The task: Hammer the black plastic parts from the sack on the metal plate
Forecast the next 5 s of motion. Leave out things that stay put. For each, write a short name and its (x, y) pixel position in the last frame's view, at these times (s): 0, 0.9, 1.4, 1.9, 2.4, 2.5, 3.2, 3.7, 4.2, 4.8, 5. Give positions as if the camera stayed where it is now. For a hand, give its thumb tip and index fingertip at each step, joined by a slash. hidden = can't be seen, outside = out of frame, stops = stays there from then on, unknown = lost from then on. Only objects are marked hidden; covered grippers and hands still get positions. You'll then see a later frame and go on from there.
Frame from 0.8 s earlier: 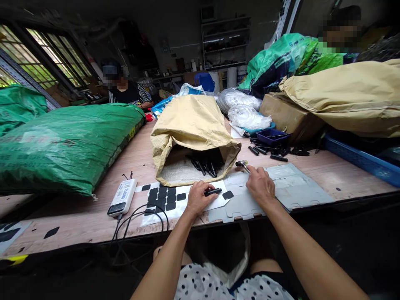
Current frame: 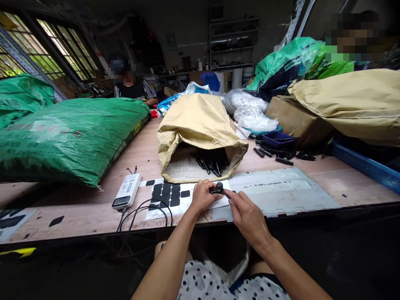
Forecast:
small hammer with black handle: (221, 189) (248, 171) (246, 168) (246, 167) (246, 168) (246, 168) (246, 167) (246, 167) (246, 168) (246, 168) (250, 175)
black plastic part: (214, 191) (218, 191) (219, 190) (218, 190) (218, 188) (219, 188) (228, 239) hidden hidden hidden hidden
black plastic part: hidden hidden hidden hidden hidden hidden hidden hidden (196, 163) (218, 193) (219, 192)
left hand: (221, 196)/(219, 191) (219, 195)/(219, 191) (219, 194)/(219, 190) (219, 191)/(219, 191) (216, 185)/(215, 195) (216, 185)/(215, 196) (234, 247)/(233, 242) (227, 182)/(225, 188) (200, 168)/(197, 167) (219, 196)/(218, 192) (219, 196)/(218, 192)
right hand: (234, 200)/(225, 189) (257, 180)/(252, 172) (253, 178)/(250, 169) (252, 178)/(250, 169) (252, 177)/(250, 170) (252, 177)/(250, 170) (252, 177)/(251, 170) (252, 177)/(250, 169) (252, 177)/(250, 169) (255, 177)/(252, 169) (253, 187)/(251, 178)

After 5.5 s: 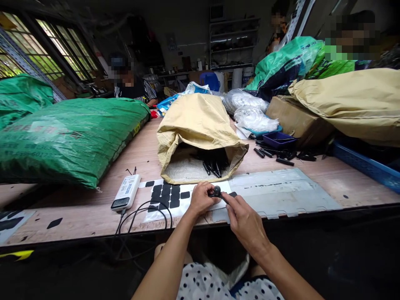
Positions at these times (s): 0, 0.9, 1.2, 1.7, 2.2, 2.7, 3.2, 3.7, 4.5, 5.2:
small hammer with black handle: (218, 193) (250, 172) (246, 168) (246, 168) (246, 169) (246, 168) (247, 168) (248, 176) (228, 187) (248, 173)
black plastic part: (212, 193) (218, 195) (218, 196) (245, 240) (229, 242) hidden hidden hidden hidden hidden
black plastic part: hidden hidden hidden hidden hidden (202, 162) (215, 192) (217, 195) stops
left hand: (218, 199)/(216, 195) (219, 201)/(218, 194) (219, 200)/(218, 194) (246, 243)/(246, 239) (235, 253)/(234, 246) (207, 165)/(206, 167) (214, 194)/(215, 190) (219, 199)/(217, 194) stops
right hand: (232, 205)/(224, 192) (259, 182)/(254, 173) (253, 179)/(250, 170) (253, 179)/(250, 170) (253, 179)/(250, 170) (252, 179)/(250, 170) (252, 179)/(250, 170) (253, 189)/(251, 180) (237, 204)/(230, 190) (257, 184)/(252, 175)

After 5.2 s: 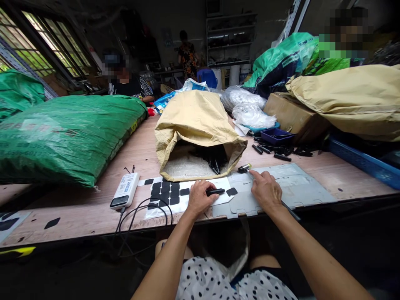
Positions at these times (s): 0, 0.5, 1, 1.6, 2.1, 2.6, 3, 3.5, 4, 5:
small hammer with black handle: (246, 169) (245, 165) (244, 166) (245, 166) (244, 166) (250, 170) (221, 185) (224, 185) (248, 170) (246, 164)
black plastic part: (216, 192) (216, 191) (233, 245) hidden hidden hidden hidden hidden hidden hidden
black plastic part: hidden hidden hidden (215, 165) (211, 176) (216, 189) (214, 190) (215, 190) (216, 191) (229, 246)
left hand: (217, 195)/(216, 190) (217, 193)/(216, 190) (235, 250)/(233, 250) (219, 163)/(216, 167) (214, 178)/(211, 177) (217, 193)/(216, 189) (217, 193)/(215, 190) (217, 193)/(216, 190) (217, 194)/(216, 190) (233, 251)/(232, 256)
right hand: (256, 180)/(251, 171) (252, 177)/(248, 168) (252, 177)/(249, 168) (251, 177)/(249, 168) (252, 177)/(249, 168) (255, 182)/(252, 173) (233, 198)/(225, 186) (236, 199)/(229, 186) (257, 182)/(252, 173) (252, 175)/(250, 166)

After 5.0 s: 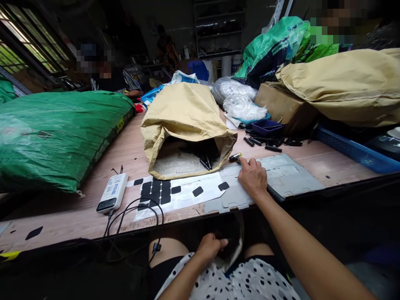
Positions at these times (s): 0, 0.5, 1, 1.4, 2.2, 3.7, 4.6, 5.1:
small hammer with black handle: (238, 158) (237, 159) (238, 159) (238, 159) (237, 159) (228, 172) (238, 158) (238, 158)
black plastic part: hidden hidden (206, 161) (201, 162) (209, 186) (209, 186) (209, 187) (222, 198)
left hand: (227, 244)/(226, 249) (242, 236)/(240, 237) (205, 163)/(200, 165) (204, 164)/(202, 166) (210, 188)/(212, 184) (210, 190)/(212, 185) (210, 192)/(211, 185) (224, 206)/(226, 202)
right hand: (244, 168)/(242, 160) (244, 169)/(242, 160) (244, 168)/(242, 160) (244, 168)/(242, 160) (243, 168)/(242, 160) (238, 185)/(232, 172) (244, 167)/(242, 159) (244, 167)/(242, 159)

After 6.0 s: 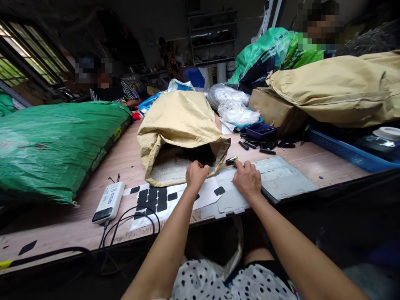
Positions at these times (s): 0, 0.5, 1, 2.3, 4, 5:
small hammer with black handle: (233, 162) (233, 161) (238, 160) (226, 171) (233, 164) (233, 164)
black plastic part: (203, 164) (199, 178) (203, 192) (203, 193) hidden hidden
left hand: (208, 167)/(206, 170) (200, 182)/(200, 180) (204, 195)/(204, 190) (203, 196)/(203, 190) unknown
right hand: (238, 171)/(237, 162) (239, 171)/(237, 163) (244, 171)/(242, 163) (238, 184)/(232, 172) (240, 175)/(238, 166) (240, 175)/(238, 165)

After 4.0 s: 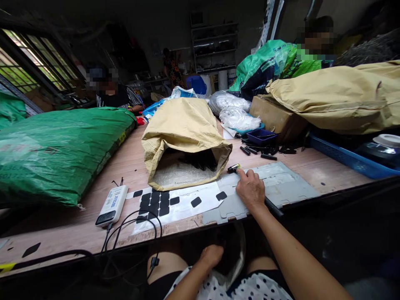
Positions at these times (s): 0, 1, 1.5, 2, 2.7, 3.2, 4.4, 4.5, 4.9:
small hammer with black handle: (235, 169) (235, 169) (238, 169) (212, 188) (211, 192) (234, 173) stops
black plastic part: hidden (188, 167) (207, 196) (206, 196) (206, 196) (207, 195) (211, 196) stops
right hand: (242, 180)/(239, 171) (242, 180)/(239, 170) (246, 178)/(242, 171) (224, 200)/(217, 190) (226, 201)/(218, 190) (241, 184)/(236, 176) (214, 196)/(213, 199) stops

